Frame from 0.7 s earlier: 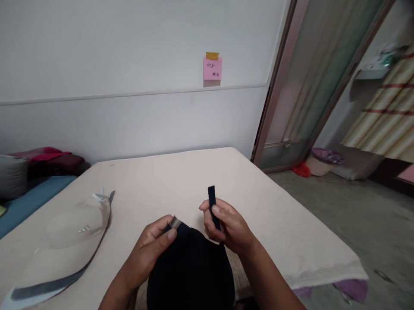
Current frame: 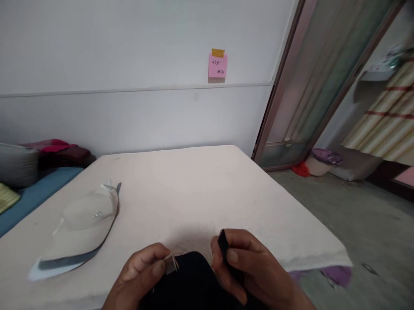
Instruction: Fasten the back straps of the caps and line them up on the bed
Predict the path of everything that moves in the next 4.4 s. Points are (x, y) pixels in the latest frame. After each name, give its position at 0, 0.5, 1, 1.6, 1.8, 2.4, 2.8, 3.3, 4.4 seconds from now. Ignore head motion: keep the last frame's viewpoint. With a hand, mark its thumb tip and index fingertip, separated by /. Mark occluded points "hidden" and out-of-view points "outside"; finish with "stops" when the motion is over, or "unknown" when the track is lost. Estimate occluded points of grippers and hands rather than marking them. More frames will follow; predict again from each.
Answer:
navy baseball cap: (189, 284) outside (215, 300) outside outside outside outside outside outside
right hand: (225, 252)/(214, 264) (209, 253)/(204, 263) (223, 253)/(225, 265) (211, 288)/(211, 302) (215, 306)/outside outside outside outside outside

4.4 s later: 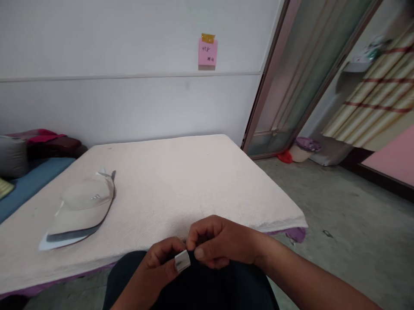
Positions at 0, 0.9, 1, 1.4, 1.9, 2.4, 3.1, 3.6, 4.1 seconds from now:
navy baseball cap: (191, 288) (192, 286) (192, 286) (194, 284) (196, 280) (197, 279) (197, 283) stops
left hand: (187, 257)/(187, 260) (190, 255)/(181, 256) (189, 256)/(182, 253) (192, 252)/(186, 250) (192, 250)/(188, 250) (192, 243)/(191, 250) (191, 237)/(191, 246) (186, 246)/(182, 253) (190, 243)/(182, 257)
right hand: (197, 259)/(194, 253) (200, 260)/(187, 250) (201, 262)/(187, 247) (203, 245)/(178, 233) (200, 244)/(189, 234) (198, 254)/(189, 238) (197, 252)/(193, 242) stops

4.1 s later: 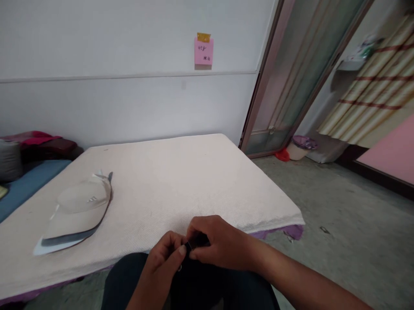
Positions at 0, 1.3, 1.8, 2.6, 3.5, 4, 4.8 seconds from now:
navy baseball cap: (196, 284) (204, 283) (206, 281) (209, 279) (204, 279) (195, 267) (200, 212)
left hand: (187, 244)/(179, 258) (191, 253)/(180, 259) (193, 259)/(179, 262) (198, 260)/(184, 262) (191, 244)/(186, 246) (177, 228)/(180, 233) (185, 211)/(186, 211)
right hand: (196, 255)/(191, 245) (201, 255)/(193, 243) (205, 255)/(195, 243) (203, 249)/(201, 242) (199, 247)/(193, 244) (227, 252)/(220, 240) (212, 186)/(209, 186)

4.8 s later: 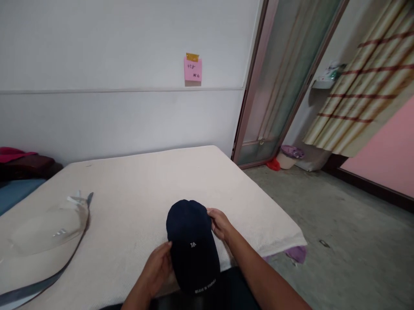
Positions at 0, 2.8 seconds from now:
navy baseball cap: (192, 244) (209, 165)
left hand: (174, 241)/(176, 241) (5, 292)/(12, 290)
right hand: (206, 206)/(203, 206) (194, 212)/(193, 212)

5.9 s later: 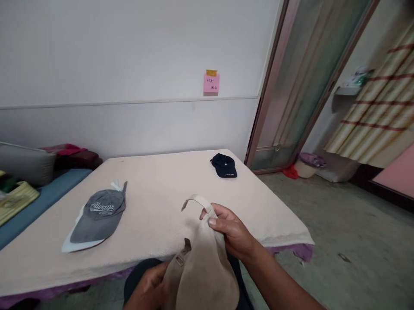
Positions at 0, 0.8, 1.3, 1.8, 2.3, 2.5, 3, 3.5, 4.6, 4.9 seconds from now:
beige baseball cap: (202, 274) (203, 296) outside outside outside outside outside outside outside outside
left hand: (179, 276)/(188, 268) (170, 263)/(175, 272) (184, 276)/(188, 286) (176, 282)/(183, 300) (186, 281)/(191, 293) (195, 281)/(194, 293) (196, 285)/(199, 298) (200, 288)/(198, 303) unknown
right hand: (209, 222)/(205, 218) (234, 243)/(223, 239) (215, 235)/(209, 242) (201, 249)/(192, 253) (219, 251)/(213, 246) (215, 271)/(211, 266) (209, 284)/(207, 277) (215, 289)/(208, 284) (208, 287)/(206, 282) (203, 283)/(204, 279)

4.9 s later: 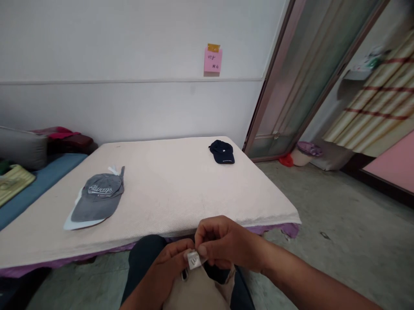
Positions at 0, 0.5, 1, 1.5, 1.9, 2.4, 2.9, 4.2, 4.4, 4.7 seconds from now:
beige baseball cap: (197, 288) (196, 286) (197, 286) (199, 286) (200, 287) (207, 286) (208, 290) (208, 287) stops
left hand: (194, 250)/(196, 256) (196, 247)/(194, 252) (196, 250)/(189, 251) (194, 258)/(191, 253) (193, 250)/(192, 257) (200, 252)/(197, 259) (195, 251)/(192, 262) (205, 245)/(191, 260) (207, 246)/(190, 260) (200, 246)/(189, 257)
right hand: (198, 253)/(200, 250) (195, 242)/(195, 244) (203, 251)/(196, 243) (205, 249)/(195, 245) (205, 255)/(198, 246) (217, 260)/(211, 249) (217, 258)/(210, 249) (216, 254)/(209, 245) (217, 256)/(209, 245) (207, 250)/(206, 245)

